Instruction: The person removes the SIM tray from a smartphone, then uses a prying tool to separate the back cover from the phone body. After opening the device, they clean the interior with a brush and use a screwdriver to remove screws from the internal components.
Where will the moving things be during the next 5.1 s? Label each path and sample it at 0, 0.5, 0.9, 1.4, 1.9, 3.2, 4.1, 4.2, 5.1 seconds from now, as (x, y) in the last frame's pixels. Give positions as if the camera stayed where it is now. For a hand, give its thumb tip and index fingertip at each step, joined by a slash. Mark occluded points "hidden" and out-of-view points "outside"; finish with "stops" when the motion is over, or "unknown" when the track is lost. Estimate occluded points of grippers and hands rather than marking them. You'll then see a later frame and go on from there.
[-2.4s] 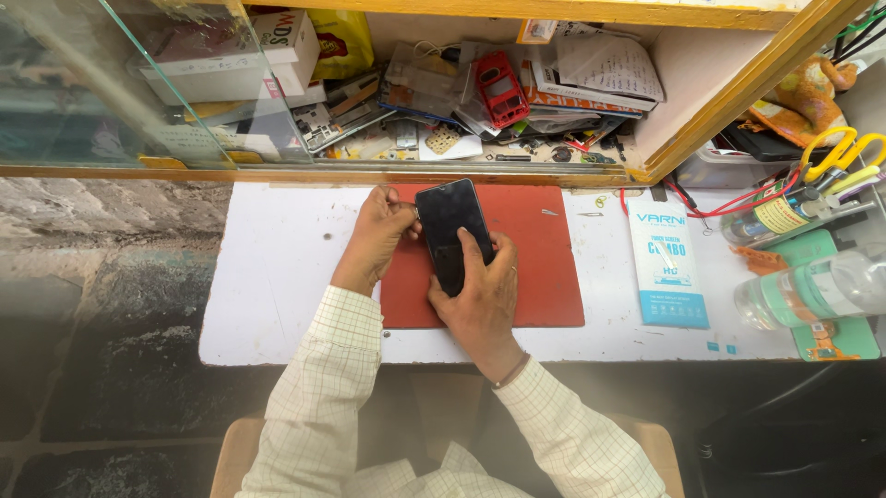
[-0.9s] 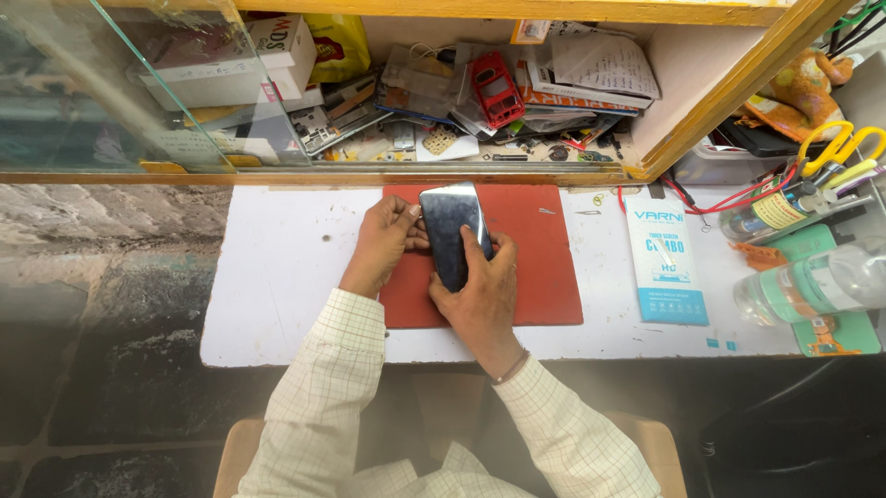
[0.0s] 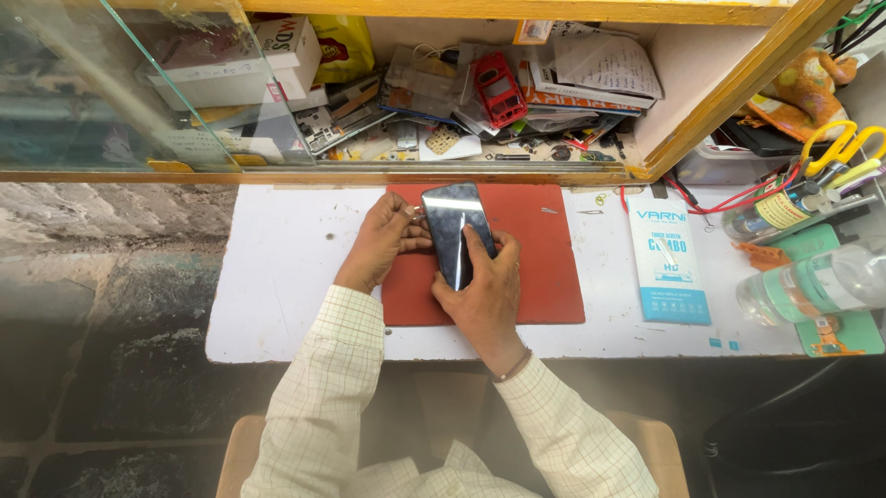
black smartphone: (458, 232) (456, 232) (462, 231) (463, 231) (459, 232) (485, 261) (486, 233) stops
small SIM tray: (418, 214) (414, 214) (395, 211) (291, 231) (279, 244) stops
left hand: (412, 205)/(412, 214) (410, 208)/(409, 215) (379, 206)/(385, 213) (283, 241)/(282, 251) (275, 256)/(268, 268) (300, 255)/(252, 238) (453, 214)/(467, 202) (453, 206)/(471, 198) (457, 202)/(476, 196)
right hand: (438, 276)/(470, 229) (438, 278)/(468, 230) (441, 272)/(474, 228) (438, 273)/(472, 228) (435, 273)/(468, 228) (511, 304)/(500, 244) (467, 287)/(501, 227) (464, 283)/(503, 220) (468, 285)/(493, 230)

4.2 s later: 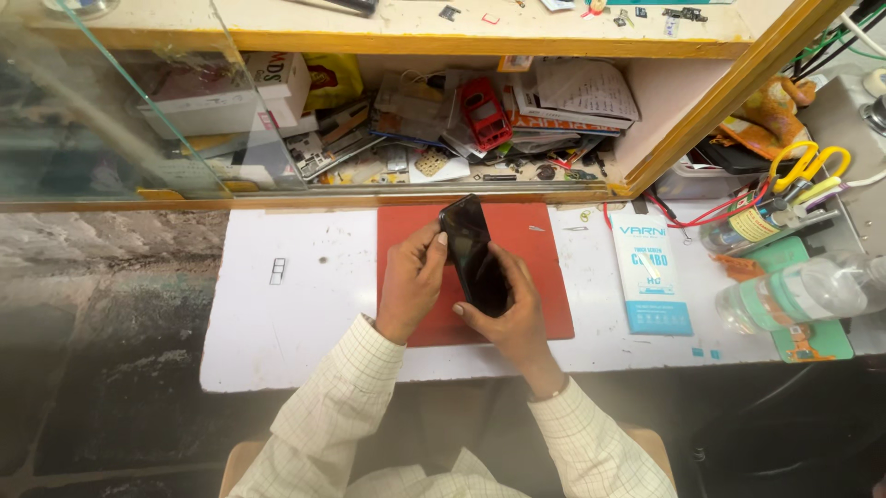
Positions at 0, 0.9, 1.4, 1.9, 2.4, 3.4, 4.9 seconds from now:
left hand: (443, 232)/(460, 223) (447, 228)/(464, 220) (443, 229)/(458, 242) (444, 231)/(452, 238) (443, 226)/(448, 236) (454, 222)/(465, 235) (444, 232)/(455, 244)
right hand: (457, 306)/(491, 243) (460, 307)/(482, 251) (445, 314)/(486, 251) (443, 314)/(491, 249) (440, 311)/(504, 244) (441, 297)/(527, 248) (462, 304)/(525, 241)

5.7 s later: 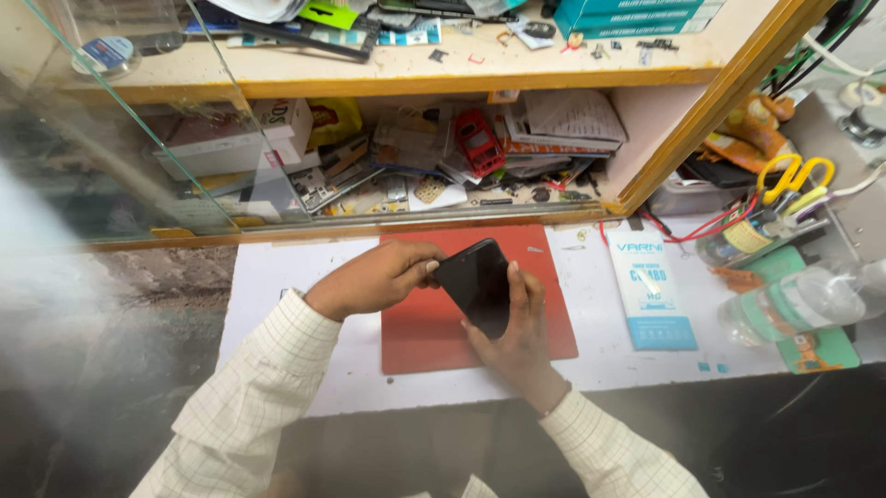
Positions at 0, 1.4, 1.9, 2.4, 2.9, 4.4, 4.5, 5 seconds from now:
black smartphone: (479, 285) (501, 277) (461, 266) (459, 265) (461, 267) (470, 281) stops
left hand: (434, 268)/(447, 272) (476, 258)/(472, 231) (466, 221)/(454, 201) (448, 216)/(448, 204) (443, 214)/(445, 212) (441, 227)/(453, 225) stops
right hand: (469, 321)/(516, 264) (503, 281)/(510, 256) (499, 309)/(490, 287) (494, 299)/(490, 295) (495, 290)/(493, 289) (475, 244)/(474, 238) (474, 243)/(472, 236) (477, 252)/(476, 230)

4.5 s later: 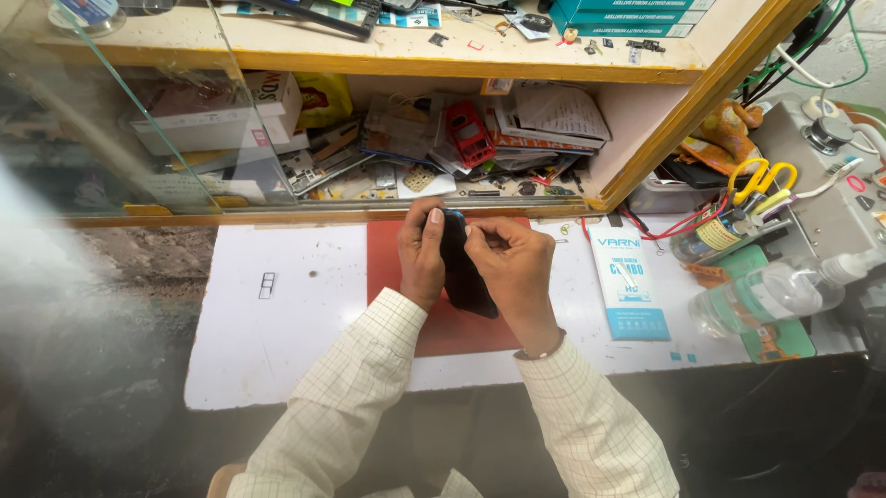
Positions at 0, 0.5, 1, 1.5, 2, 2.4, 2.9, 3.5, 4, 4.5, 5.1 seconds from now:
black smartphone: (464, 267) (470, 268) (471, 262) (474, 274) (470, 277) (473, 284) (475, 273) (465, 253) (473, 262) (486, 268) (486, 264)
left hand: (436, 213)/(448, 212) (445, 212)/(456, 210) (498, 261)/(477, 214) (483, 264)/(473, 203) (473, 268)/(475, 230) (465, 264)/(470, 239) (458, 245)/(465, 216) (496, 280)/(454, 210) (503, 286)/(462, 217) (512, 289)/(476, 231) (513, 291)/(481, 231)
right hand: (471, 228)/(469, 221) (473, 237)/(471, 216) (463, 303)/(465, 265) (465, 309)/(466, 266) (457, 312)/(464, 267) (454, 314)/(460, 269) (467, 305)/(456, 282) (502, 296)/(499, 251) (506, 277)/(498, 254) (518, 278)/(516, 274) (511, 257)/(516, 259)

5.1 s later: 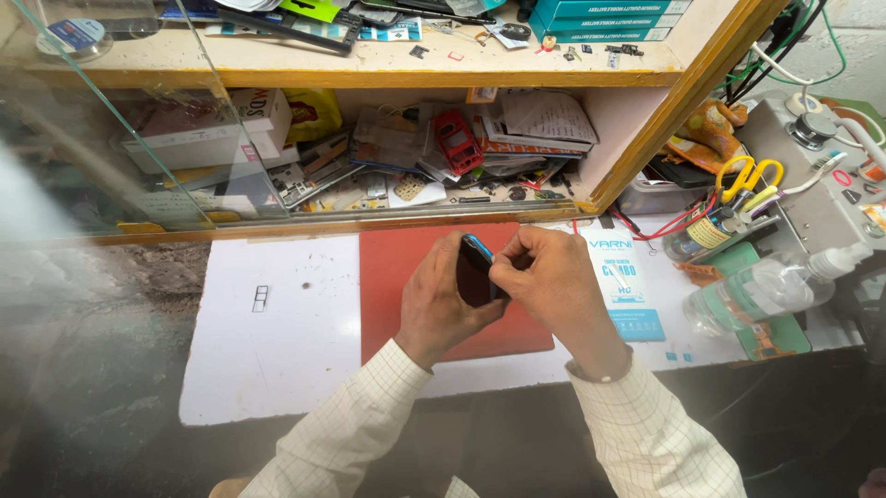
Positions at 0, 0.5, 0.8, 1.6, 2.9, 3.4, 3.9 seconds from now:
black smartphone: (475, 273) (475, 272) (478, 278) (456, 296) (445, 292) stops
left hand: (504, 298)/(470, 239) (507, 296)/(467, 241) (504, 301)/(474, 245) (455, 279)/(434, 251) (427, 289)/(409, 224) (427, 290)/(409, 231) (424, 290)/(408, 232)
right hand: (499, 265)/(504, 266) (487, 250)/(495, 255) (491, 255)/(487, 247) (504, 325)/(497, 314) (476, 304)/(475, 308) (460, 291)/(461, 297) (442, 277)/(444, 279)

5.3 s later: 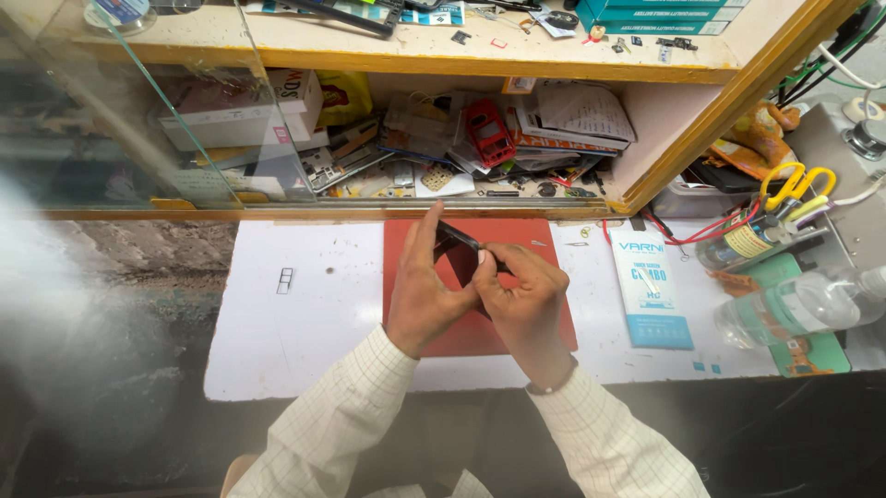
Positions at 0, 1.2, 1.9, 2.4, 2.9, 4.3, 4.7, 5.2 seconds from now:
black smartphone: (461, 259) (480, 286) (479, 280) (478, 284) (479, 282) (470, 292) (463, 290) (471, 296)
left hand: (489, 271)/(438, 203) (494, 301)/(459, 216) (496, 305)/(454, 214) (493, 310)/(458, 223) (494, 310)/(458, 223) (450, 274)/(468, 261) (466, 292)/(441, 235) (487, 314)/(437, 226)
right hand: (484, 253)/(484, 244) (555, 377)/(562, 342) (543, 358)/(546, 328) (502, 282)/(493, 257) (506, 284)/(494, 256) (523, 307)/(510, 277) (531, 313)/(515, 288) (513, 312)/(502, 275)

